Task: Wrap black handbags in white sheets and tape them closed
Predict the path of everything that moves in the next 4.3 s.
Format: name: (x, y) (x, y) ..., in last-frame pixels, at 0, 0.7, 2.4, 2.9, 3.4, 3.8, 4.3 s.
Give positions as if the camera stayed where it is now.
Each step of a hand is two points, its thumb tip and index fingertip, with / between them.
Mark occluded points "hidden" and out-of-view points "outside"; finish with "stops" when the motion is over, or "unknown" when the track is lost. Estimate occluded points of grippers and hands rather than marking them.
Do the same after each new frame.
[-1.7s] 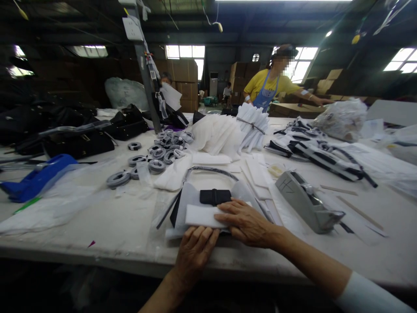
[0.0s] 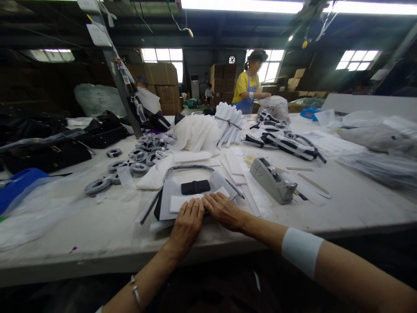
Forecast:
black handbag in translucent white sheet: (195, 196) (196, 195) hidden hidden hidden (175, 188) (174, 183)
white foam pad: (199, 201) (198, 200) hidden hidden hidden (172, 188) (167, 180)
translucent white wrapping strip: hidden hidden hidden hidden (254, 194) (252, 191) (204, 215)
right hand: (209, 207)/(202, 200) (210, 202)/(200, 193) (249, 158)/(250, 155) (248, 153)/(249, 152) (256, 192)/(256, 192) (256, 182)/(255, 186) (209, 217)/(209, 222)

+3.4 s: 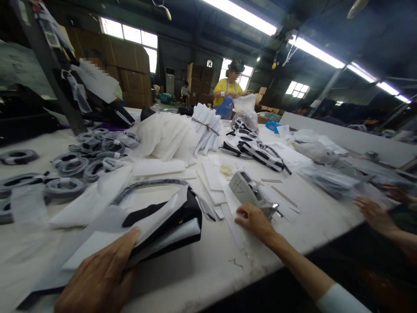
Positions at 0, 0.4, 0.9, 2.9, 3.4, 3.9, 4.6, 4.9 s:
black handbag in translucent white sheet: hidden (123, 238) (121, 230) (135, 246) (135, 247) (131, 247) (132, 249) (128, 252)
white foam pad: hidden (117, 239) (108, 226) (138, 258) (139, 259) (133, 259) (135, 261) (130, 266)
translucent white wrapping strip: (236, 217) (236, 217) (173, 272) hidden (173, 195) (166, 230) (165, 241) (161, 245)
right hand: (238, 215)/(238, 215) (239, 206)/(238, 211) (181, 276)/(182, 283) unknown

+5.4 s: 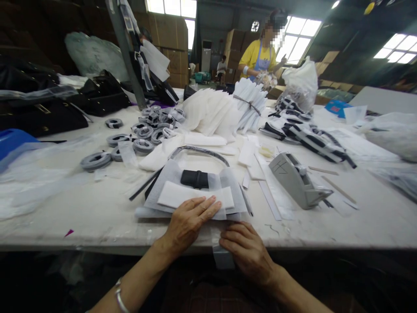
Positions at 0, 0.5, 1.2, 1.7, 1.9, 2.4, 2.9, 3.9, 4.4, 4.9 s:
translucent white wrapping strip: (217, 198) (219, 196) (217, 199) (218, 198) (217, 195) (215, 190) (216, 189) stops
left hand: (206, 214)/(220, 204) (210, 216)/(222, 206) (211, 215)/(217, 207) (217, 214)/(217, 215) (212, 214)/(217, 213) (214, 206)/(216, 208) (212, 202)/(215, 203) (219, 214)/(222, 204) stops
right hand: (232, 243)/(220, 239) (233, 241)/(221, 239) (232, 229)/(218, 225) (230, 227)/(218, 223) (225, 210)/(219, 212) (221, 195)/(223, 202) (221, 195)/(220, 198) (334, 169)/(328, 177) (314, 179)/(316, 183) (330, 177)/(333, 173)

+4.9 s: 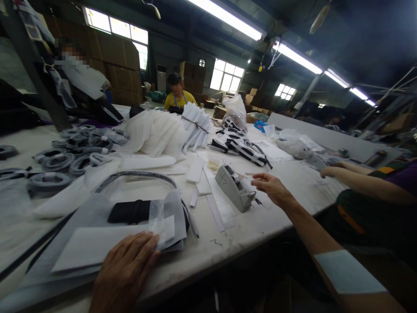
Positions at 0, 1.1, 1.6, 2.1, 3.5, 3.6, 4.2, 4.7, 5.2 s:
piece of clear tape: hidden hidden hidden hidden hidden hidden (248, 189) (248, 182) (261, 215)
right hand: (251, 184)/(254, 180) (259, 208)/(256, 202) (263, 201)/(262, 198) (254, 199)/(261, 204) (258, 238)/(267, 250) (261, 243)/(267, 251) (247, 185)/(249, 191) (250, 182)/(252, 185) (258, 213)/(265, 218)

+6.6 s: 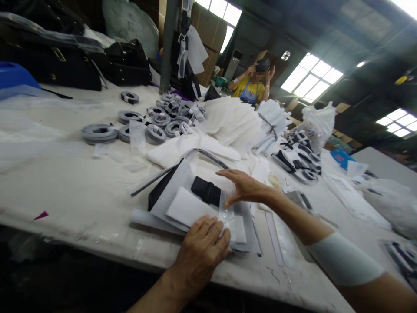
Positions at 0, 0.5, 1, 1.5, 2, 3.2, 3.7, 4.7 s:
black handbag in translucent white sheet: (199, 205) (202, 207) (208, 205) (225, 209) (228, 211) (223, 211) stops
white foam pad: (205, 217) (204, 218) (209, 217) (231, 219) (234, 221) (231, 221) (232, 222) (229, 221)
translucent white wrapping strip: (225, 212) (227, 207) (230, 205) (250, 212) (252, 215) (247, 214) (249, 216) (249, 218)
left hand: (230, 243)/(230, 232) (228, 244)/(229, 226) (180, 225)/(192, 209) (193, 236)/(203, 223) (185, 228)/(194, 225) (183, 250)/(200, 233) (189, 234)/(199, 229) (186, 232)/(196, 221)
right hand: (225, 205)/(217, 172) (214, 250)/(217, 216) (231, 232)/(216, 215) (216, 236)/(205, 224) (219, 233)/(212, 217) (204, 251)/(205, 224) (214, 239)/(205, 224) (209, 233)/(205, 221)

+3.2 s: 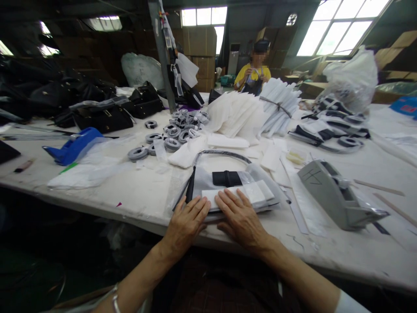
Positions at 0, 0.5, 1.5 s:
left hand: (202, 220)/(211, 205) (203, 207)/(210, 203) (202, 207)/(209, 199)
right hand: (220, 221)/(214, 199) (225, 210)/(215, 199) (221, 207)/(215, 197)

